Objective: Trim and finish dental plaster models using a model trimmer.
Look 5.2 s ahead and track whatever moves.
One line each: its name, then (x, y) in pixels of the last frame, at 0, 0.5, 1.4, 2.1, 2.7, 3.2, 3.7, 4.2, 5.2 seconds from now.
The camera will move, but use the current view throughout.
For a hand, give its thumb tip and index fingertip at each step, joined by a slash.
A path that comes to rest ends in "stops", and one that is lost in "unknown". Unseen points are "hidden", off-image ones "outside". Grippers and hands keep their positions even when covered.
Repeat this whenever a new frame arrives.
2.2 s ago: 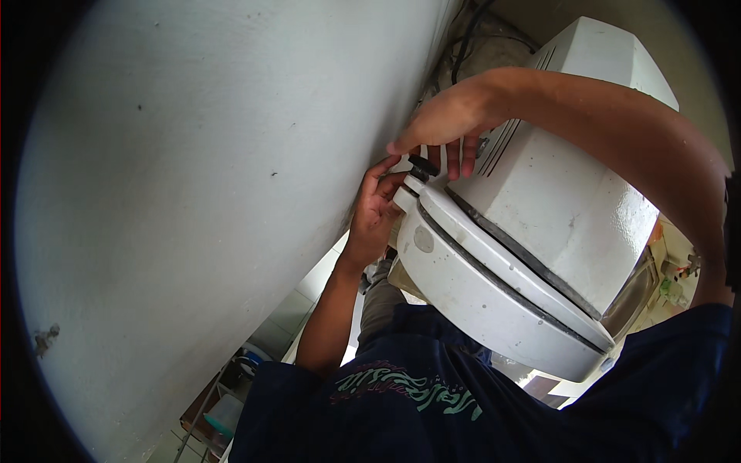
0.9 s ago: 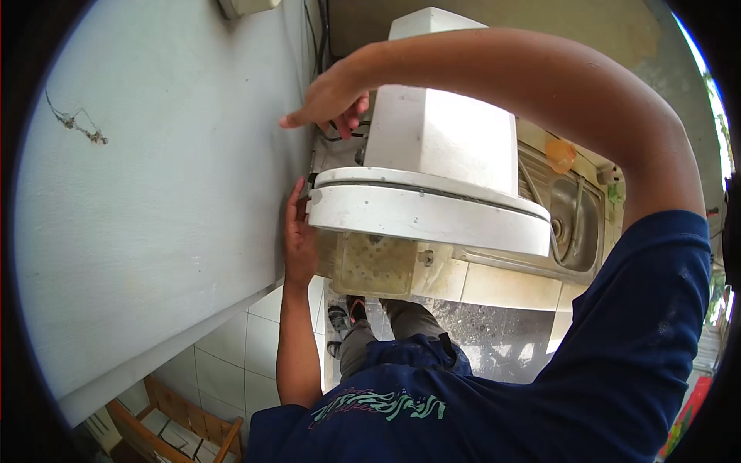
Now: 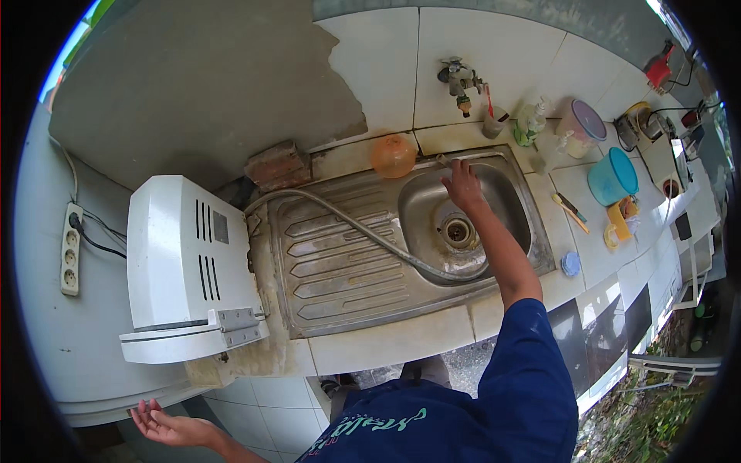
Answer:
grey water hose: (405, 257) (418, 264) (434, 255) (432, 262) stops
left hand: (149, 411)/(135, 406) (438, 104)/(430, 108) (460, 107)/(464, 123) (448, 109)/(437, 133) (103, 303)/(110, 288) (162, 256)/(173, 259) (173, 260)/(182, 252) (176, 254)/(184, 246) (135, 313)/(147, 300)
right hand: (445, 175)/(457, 160) (451, 163)/(457, 155) (462, 120)/(455, 138) (483, 76)/(488, 86) (463, 67)/(470, 66) (497, 94)/(501, 84) (560, 209)/(560, 203) (547, 209)/(544, 203) (543, 216)/(539, 214)

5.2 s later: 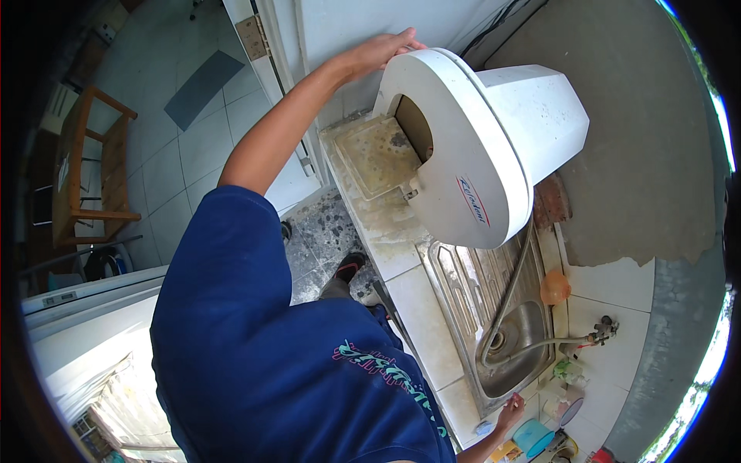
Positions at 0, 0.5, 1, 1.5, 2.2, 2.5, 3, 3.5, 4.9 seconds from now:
blue dental plaster model: (483, 427) (483, 427) (483, 427) (483, 427) (483, 427) (478, 420) (485, 398) (429, 301) (395, 150)
left hand: (415, 39)/(424, 54) (407, 163)/(407, 118) (366, 155)/(365, 121) (358, 178)/(357, 149) (344, 149)/(328, 128) (342, 150)/(327, 146) (337, 250)/(332, 228) (417, 324)/(441, 297) (386, 169)/(388, 136)
right hand: (513, 398)/(513, 395) (510, 364)/(508, 363) (501, 360)/(500, 359) (497, 355)/(494, 353) (463, 381)/(464, 384) (478, 425)/(472, 431) (486, 402)/(487, 401) (443, 293)/(443, 286) (405, 226)/(407, 216)

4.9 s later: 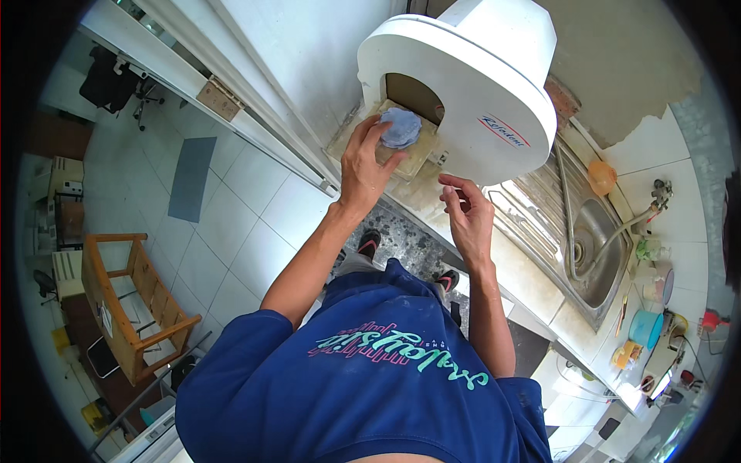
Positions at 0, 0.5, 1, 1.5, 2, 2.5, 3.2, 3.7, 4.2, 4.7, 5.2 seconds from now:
left hand: (401, 148)/(386, 119) (404, 145)/(399, 118) (402, 142)/(399, 116) (401, 141)/(399, 115) (400, 140)/(401, 113) (397, 138)/(402, 113) (395, 134)/(401, 112) (403, 139)/(399, 116) (407, 143)/(400, 118) stops
right hand: (448, 189)/(444, 179) (415, 164)/(428, 141) (417, 162)/(426, 137) (415, 164)/(425, 141) (415, 165)/(424, 142) (413, 166)/(422, 144) (411, 168)/(420, 144) (414, 161)/(425, 137) (422, 169)/(428, 141) stops

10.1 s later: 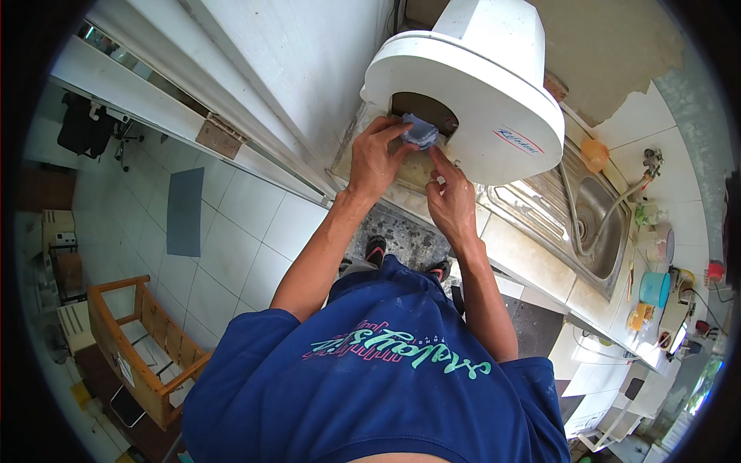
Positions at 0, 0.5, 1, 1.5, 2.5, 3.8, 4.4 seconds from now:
blue dental plaster model: (419, 131) (407, 138) (408, 145) stops
left hand: (413, 147)/(411, 125) (411, 161)/(401, 139) (405, 166)/(404, 145) (407, 166)/(405, 146) (405, 165)/(403, 147) (413, 164)/(404, 149) (412, 164)/(404, 148)
right hand: (437, 183)/(433, 149) (435, 181)/(432, 155) (423, 169)/(431, 151) (421, 161)/(431, 155) stops

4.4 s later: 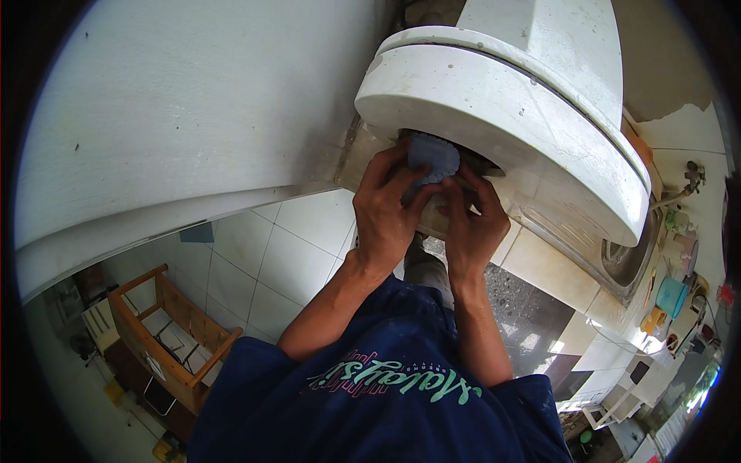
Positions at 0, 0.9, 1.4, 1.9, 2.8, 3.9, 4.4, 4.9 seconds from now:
left hand: (433, 189)/(423, 169) (426, 182)/(422, 160) (423, 146)/(428, 142) (428, 142)/(435, 142) (414, 144)/(421, 142) (421, 148)/(428, 140) (437, 174)/(439, 142) (425, 151)/(430, 144)
right hand: (449, 183)/(460, 167) (445, 177)/(461, 156) (440, 172)/(459, 153) (441, 170)/(459, 158) (443, 165)/(456, 152) (449, 167)/(451, 167) (455, 169)/(453, 165) (450, 162)/(450, 163)

